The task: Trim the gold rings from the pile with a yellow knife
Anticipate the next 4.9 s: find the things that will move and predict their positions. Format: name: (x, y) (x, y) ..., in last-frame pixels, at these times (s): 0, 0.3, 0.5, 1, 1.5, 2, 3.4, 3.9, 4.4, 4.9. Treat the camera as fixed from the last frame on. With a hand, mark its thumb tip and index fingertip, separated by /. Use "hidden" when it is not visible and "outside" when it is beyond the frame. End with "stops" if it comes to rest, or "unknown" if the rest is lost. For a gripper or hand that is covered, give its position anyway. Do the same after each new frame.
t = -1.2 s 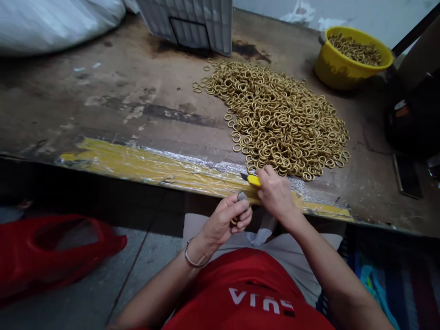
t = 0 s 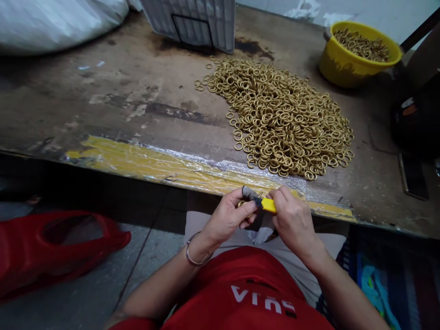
yellow utility knife: (268, 204) (275, 183) (249, 168) (266, 189) (267, 203) (272, 184) (270, 211) (294, 187) (276, 161) (282, 191)
handful of gold rings: (241, 204) (237, 217) (227, 227) (226, 215) (238, 206) (233, 223) (241, 208) (245, 223) hidden hidden
gold ring: (260, 199) (256, 213) hidden hidden hidden hidden hidden hidden hidden hidden
gold ring: hidden hidden hidden (243, 194) (257, 197) (254, 222) hidden hidden hidden hidden
gold ring: hidden hidden hidden hidden hidden hidden (264, 200) (266, 222) hidden hidden
left hand: (260, 201)/(256, 203) (257, 225)/(247, 229) (242, 206)/(241, 210) (241, 196)/(243, 201) (256, 203)/(254, 203) (255, 240)/(247, 236) (262, 207)/(258, 211) (265, 233)/(257, 235) (264, 219)/(257, 225) (260, 201)/(259, 205)
right hand: (273, 198)/(269, 202) (282, 187)/(274, 183) (258, 172)/(255, 172) (251, 191)/(257, 201) (274, 200)/(264, 200) (279, 188)/(272, 184) (279, 210)/(268, 206) (297, 188)/(289, 181) (277, 163)/(272, 162) (263, 195)/(262, 198)

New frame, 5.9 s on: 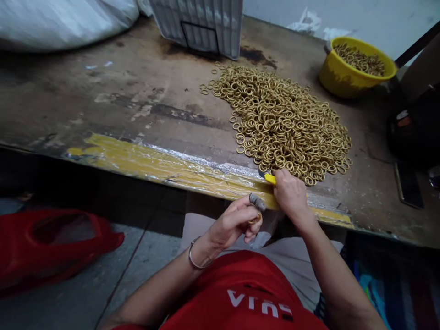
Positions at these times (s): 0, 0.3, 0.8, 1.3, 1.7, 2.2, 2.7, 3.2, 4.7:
yellow utility knife: (270, 179) (282, 198) (272, 211) (287, 189) (295, 193) (278, 209) (291, 188) (305, 177) (273, 211)
gold ring: hidden hidden hidden hidden (271, 197) (267, 203) (268, 217) hidden hidden
gold ring: hidden hidden hidden hidden hidden hidden hidden (287, 176) (266, 201)
left hand: (258, 213)/(257, 216) (254, 194)/(252, 199) (264, 209)/(261, 209) (261, 215)/(251, 223) (259, 198)/(261, 204) (269, 209)/(263, 211) (269, 226)/(260, 230) (258, 197)/(256, 206) (264, 206)/(261, 211)
right hand: (279, 182)/(274, 182) (267, 198)/(269, 207) (281, 213)/(270, 208) (291, 191)/(285, 185) (278, 193)/(278, 201) (279, 209)/(269, 205) (295, 190)/(286, 180) (292, 174)/(290, 179) (277, 208)/(273, 212)

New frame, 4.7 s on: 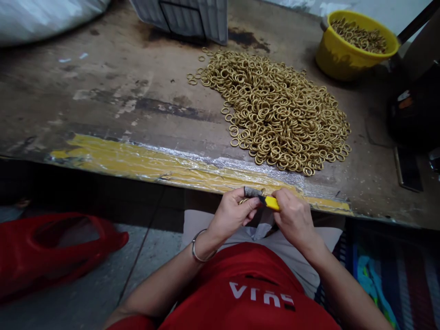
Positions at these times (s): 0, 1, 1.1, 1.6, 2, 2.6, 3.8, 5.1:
yellow utility knife: (272, 203) (275, 155) (283, 159) (276, 187) (271, 200) (267, 197) (279, 193) (277, 163)
gold ring: hidden hidden (270, 162) (260, 190) (260, 190) hidden hidden hidden
left hand: (262, 198)/(259, 203) (249, 188)/(253, 198) (253, 186)/(253, 194) (259, 197)/(258, 197) (261, 193)/(255, 196) (255, 200)/(251, 202) (263, 195)/(262, 197) (257, 188)/(255, 197)
right hand: (275, 200)/(271, 204) (279, 157)/(277, 160) (276, 159)/(278, 165) (259, 180)/(266, 195) (276, 197)/(272, 202) (273, 190)/(270, 193) (268, 190)/(261, 191) (284, 165)/(282, 165)

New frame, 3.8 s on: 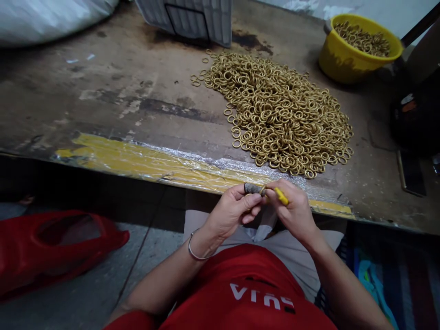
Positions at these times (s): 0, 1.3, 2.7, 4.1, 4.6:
yellow utility knife: (280, 195) (279, 164) (269, 197) (283, 162) (275, 201)
handful of gold rings: hidden (243, 206) (245, 199) (238, 205) (231, 223)
gold ring: hidden hidden hidden (266, 164) (251, 203)
left hand: (265, 197)/(263, 198) (259, 190)/(256, 199) (262, 196)/(257, 199) (252, 188)/(249, 190) (248, 213)/(251, 205)
right hand: (269, 192)/(263, 193) (286, 167)/(284, 166) (276, 195)/(271, 198) (269, 163)/(270, 171) (251, 201)/(254, 205)

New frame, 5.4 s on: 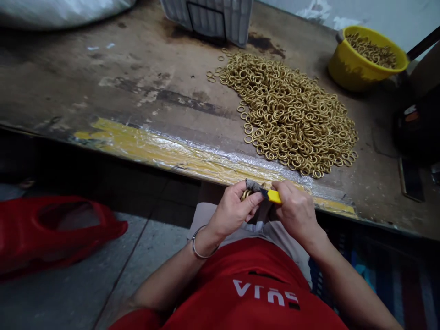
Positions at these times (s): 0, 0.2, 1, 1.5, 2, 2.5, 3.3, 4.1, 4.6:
yellow utility knife: (274, 196) (273, 185) (300, 166) (304, 183) (292, 195) (307, 183) (310, 191) (313, 194) (287, 204)
handful of gold rings: (245, 195) (242, 195) (253, 191) (266, 200) (268, 191) (272, 201) (267, 199) (264, 193) (262, 195)
gold ring: hidden hidden (275, 175) (282, 184) (288, 187) (292, 200) hidden hidden hidden
left hand: (266, 193)/(259, 197) (265, 200)/(256, 206) (267, 176)/(264, 180) (286, 189)/(281, 193) (289, 193)/(283, 195) (292, 214)/(283, 214) (283, 183)/(273, 189) (284, 200)/(278, 199) (286, 198)/(276, 200)
right hand: (278, 194)/(270, 192) (284, 185)/(278, 185) (281, 170)/(286, 180) (288, 183)/(284, 185) (298, 194)/(289, 193) (294, 180)/(293, 189) (294, 194)/(286, 188) (294, 193)/(288, 192) (296, 204)/(284, 197)

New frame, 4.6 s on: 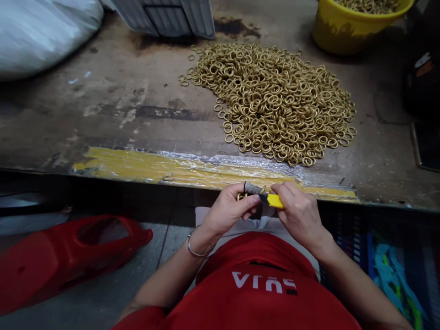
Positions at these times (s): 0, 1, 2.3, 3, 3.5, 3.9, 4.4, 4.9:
yellow utility knife: (274, 201) (296, 149) (276, 186) (283, 157) (305, 162) (295, 171) (280, 186) (279, 165)
gold ring: hidden (283, 153) (266, 177) (265, 207) hidden hidden hidden hidden
gold ring: hidden hidden hidden hidden (275, 169) (272, 180) (273, 177) (258, 185)
left hand: (264, 197)/(259, 200) (242, 177)/(253, 188) (263, 190)/(261, 195) (268, 213)/(260, 218) (251, 175)/(255, 172) (273, 180)/(268, 184) (273, 185)/(269, 185) (259, 195)/(254, 198)
right hand: (283, 199)/(270, 194) (284, 148)/(283, 151) (285, 179)/(276, 179) (288, 158)/(284, 160) (283, 167)/(286, 175) (276, 174)/(279, 182) (287, 187)/(276, 182) (286, 171)/(280, 174)

